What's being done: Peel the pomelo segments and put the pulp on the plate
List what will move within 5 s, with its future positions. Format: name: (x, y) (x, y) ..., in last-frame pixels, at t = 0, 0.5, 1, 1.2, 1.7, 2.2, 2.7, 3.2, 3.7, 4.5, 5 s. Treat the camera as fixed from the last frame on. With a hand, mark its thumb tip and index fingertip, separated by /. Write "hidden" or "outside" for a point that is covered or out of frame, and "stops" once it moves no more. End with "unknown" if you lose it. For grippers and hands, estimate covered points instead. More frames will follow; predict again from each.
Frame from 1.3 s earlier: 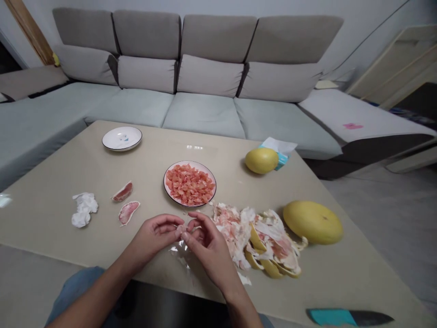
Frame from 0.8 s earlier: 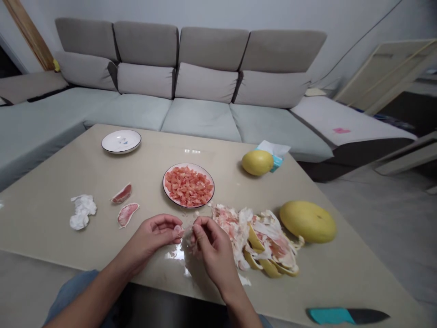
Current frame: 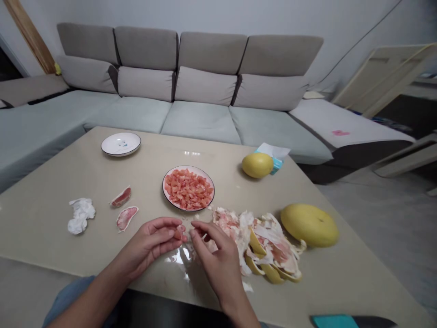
small piece of pink pomelo pulp: (181, 233) (181, 232) (183, 238) (181, 237) (177, 234) (173, 231) (172, 228) (179, 231) (181, 231) (183, 235) (180, 235)
left hand: (176, 229)/(181, 223) (182, 233)/(184, 225) (180, 237)/(186, 230) (177, 240)/(186, 237) (176, 243)/(188, 244) (170, 224)/(169, 226) (171, 221)/(171, 224) (174, 228)/(175, 230) (175, 232)/(178, 233) stops
right hand: (196, 232)/(190, 226) (190, 237)/(183, 234) (190, 240)/(187, 244) (190, 240)/(185, 243) (187, 242)/(181, 247) (191, 242)/(187, 247) (200, 230)/(195, 224) (175, 241)/(179, 230) (185, 239)/(183, 231) (185, 239)/(182, 233) (182, 241)/(177, 234)

